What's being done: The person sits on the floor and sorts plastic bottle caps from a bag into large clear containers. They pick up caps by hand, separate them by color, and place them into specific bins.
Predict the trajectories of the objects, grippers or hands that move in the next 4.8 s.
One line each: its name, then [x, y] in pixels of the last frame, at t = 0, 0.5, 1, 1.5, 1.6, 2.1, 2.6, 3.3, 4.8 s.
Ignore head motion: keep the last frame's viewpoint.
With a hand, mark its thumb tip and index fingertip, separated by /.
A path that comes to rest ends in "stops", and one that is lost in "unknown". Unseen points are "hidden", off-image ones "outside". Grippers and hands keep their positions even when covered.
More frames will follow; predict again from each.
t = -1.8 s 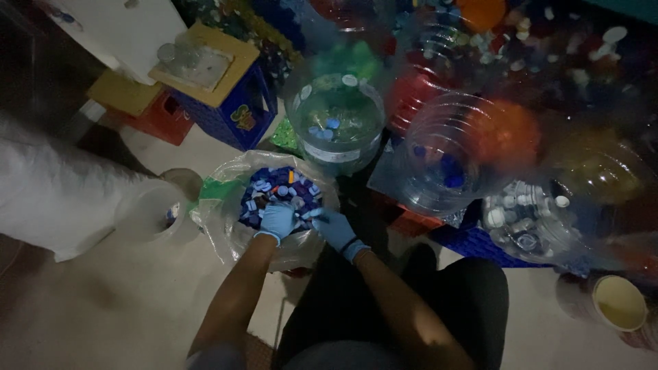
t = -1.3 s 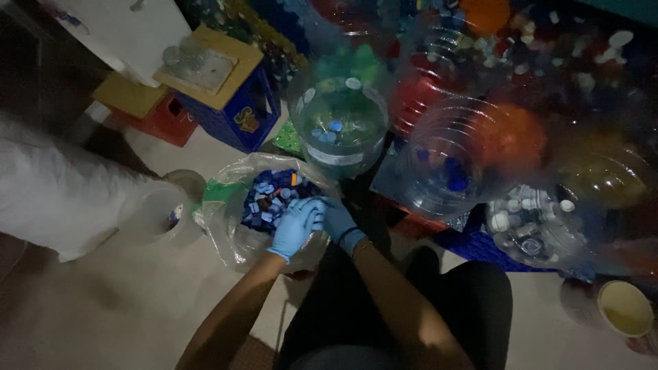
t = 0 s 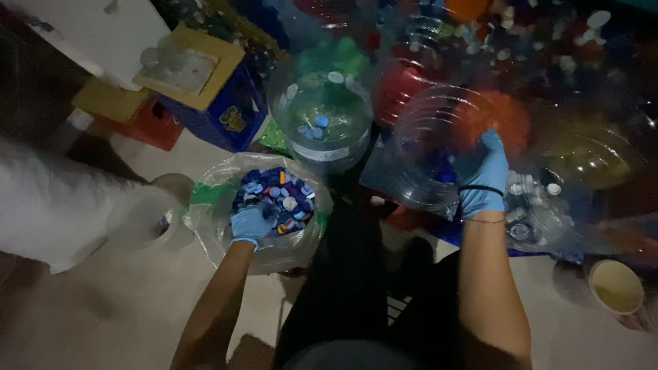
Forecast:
bunch of dark blue bottle caps: [359, 173] [406, 150] [413, 147] [413, 147] [413, 147] [413, 147] [413, 147] hidden hidden
bunch of dark blue bottle caps: hidden hidden hidden hidden hidden [299, 192] [358, 195] hidden hidden
left hand: [274, 212]/[264, 213] [307, 210]/[301, 200] [304, 213]/[306, 207] [313, 200]/[304, 207] [311, 199]/[303, 207] [305, 200]/[302, 185] [365, 218]/[356, 171] [295, 208]/[286, 191] [281, 198]/[279, 192]
right hand: [490, 119]/[480, 128] [437, 165]/[438, 144] [393, 194]/[391, 180] [381, 199]/[381, 187] [386, 195]/[388, 182] [356, 196]/[353, 188] [372, 176]/[359, 170] [528, 129]/[490, 126] [375, 204]/[370, 190]

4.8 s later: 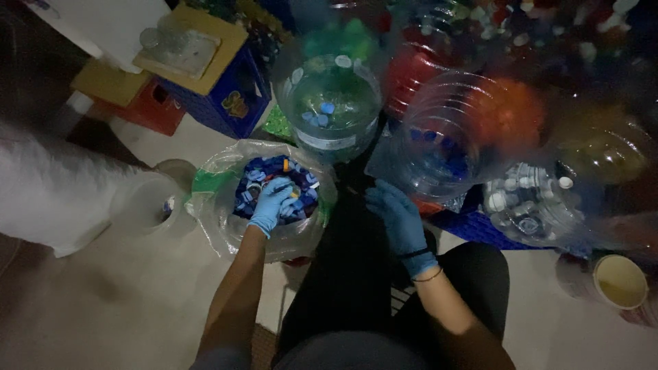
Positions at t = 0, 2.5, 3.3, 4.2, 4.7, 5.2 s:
left hand: [289, 187]/[287, 180] [294, 240]/[294, 228] [302, 213]/[295, 202] [280, 194]/[278, 190] [297, 188]/[295, 183] [295, 173]/[302, 181]
right hand: [386, 197]/[381, 182] outside [333, 190]/[329, 183] [310, 191]/[306, 188] [300, 202]/[303, 186] [310, 198]/[309, 186]

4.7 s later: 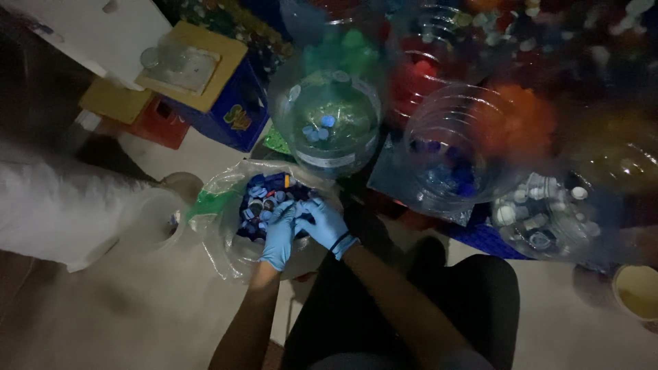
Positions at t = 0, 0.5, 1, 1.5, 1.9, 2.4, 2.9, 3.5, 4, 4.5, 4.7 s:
bunch of light blue bottle caps: [295, 211] [303, 209] [303, 211] [296, 126] [318, 128] hidden hidden hidden hidden hidden hidden
left hand: [293, 208]/[292, 202] [288, 195]/[296, 203] [293, 195]/[300, 196] [281, 107]/[287, 106] [301, 66]/[306, 83] [274, 199]/[278, 193] [287, 234]/[284, 227] [290, 238]/[291, 241] [288, 229]/[287, 222] stops
right hand: [296, 223]/[299, 206] [303, 221]/[303, 209] [308, 224]/[309, 204] [322, 214]/[318, 209] [328, 209]/[318, 207] [325, 211]/[317, 208] [324, 213]/[318, 211] [320, 215]/[319, 210] [294, 224]/[296, 212] [293, 224]/[294, 216] [294, 224]/[294, 218]

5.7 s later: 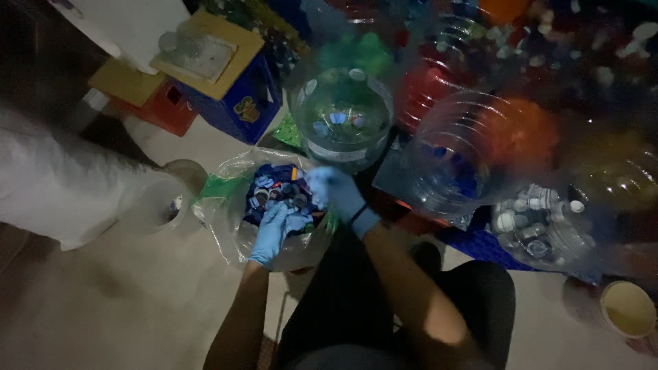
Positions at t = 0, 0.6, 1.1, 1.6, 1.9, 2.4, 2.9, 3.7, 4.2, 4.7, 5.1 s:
handful of light blue bottle caps: [293, 219] [283, 212] [296, 205] [296, 207] [297, 205] hidden hidden hidden hidden hidden hidden
left hand: [287, 204]/[290, 199] [266, 197]/[276, 200] [281, 190]/[290, 188] [284, 195]/[288, 190] [289, 194]/[291, 184] [296, 199]/[296, 184] [284, 190]/[300, 185] [274, 220]/[265, 206] [280, 202]/[274, 199] [279, 199]/[275, 194] [284, 200]/[279, 199]
right hand: [322, 174]/[313, 172] [343, 127]/[350, 100] [298, 217]/[303, 185] [314, 188]/[315, 180] [339, 125]/[353, 105] [317, 183]/[309, 159] [307, 202]/[306, 191] [352, 98]/[372, 89] [357, 132]/[346, 124] [323, 210]/[323, 199] [321, 213]/[319, 202]

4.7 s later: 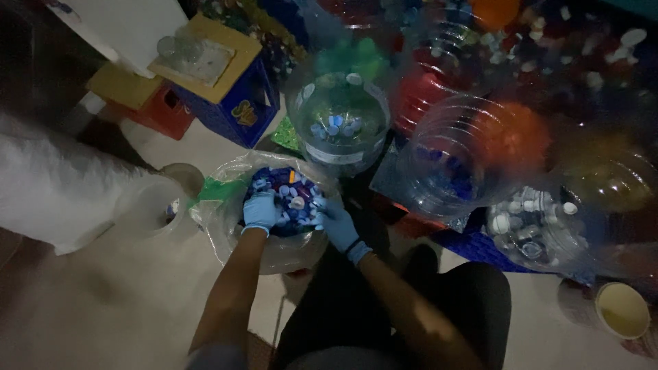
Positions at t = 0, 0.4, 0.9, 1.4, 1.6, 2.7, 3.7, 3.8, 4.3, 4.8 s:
left hand: [277, 203]/[273, 198] [282, 204]/[277, 203] [277, 216]/[277, 216] [308, 220]/[305, 204] [323, 219]/[318, 204] [312, 215]/[304, 201] [321, 204]/[321, 204] [320, 206]/[319, 208] [297, 202]/[292, 196] [315, 213]/[310, 204]
right hand: [321, 214]/[320, 203] [318, 217]/[316, 206] [321, 211]/[317, 204] [317, 216]/[317, 204] [321, 215]/[322, 202] [489, 177]/[509, 155] [420, 246]/[422, 232] [418, 245]/[420, 232] [373, 234]/[376, 219] [323, 214]/[325, 205]

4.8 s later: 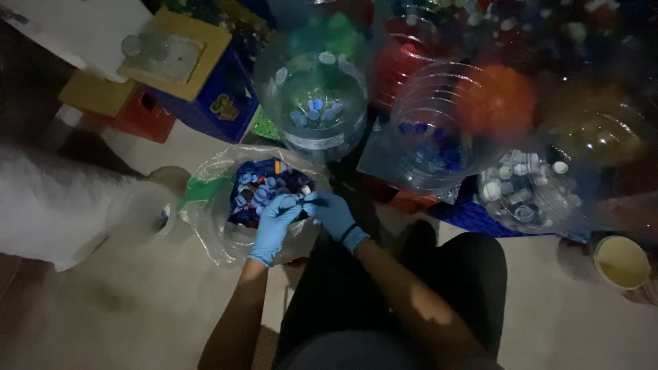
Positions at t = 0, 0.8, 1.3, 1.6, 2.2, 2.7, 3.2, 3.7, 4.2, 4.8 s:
light blue bottle cap: hidden [314, 213] [313, 168] [303, 94] hidden hidden hidden hidden hidden hidden
left hand: [299, 206]/[294, 198] [308, 201]/[316, 193] [318, 169]/[316, 158] [303, 103]/[292, 79] [273, 170]/[277, 163] [267, 201]/[266, 182] [263, 199]/[263, 191] [262, 200]/[263, 194] [269, 197]/[262, 189] [259, 185]/[257, 180]
right hand: [308, 206]/[310, 197] [457, 146]/[475, 133] [357, 204]/[355, 189] [364, 213]/[365, 197] [362, 216]/[364, 203] [357, 220]/[357, 207] [358, 219]/[358, 206] [359, 221]/[358, 207] [357, 222]/[357, 210] [341, 221]/[341, 208]

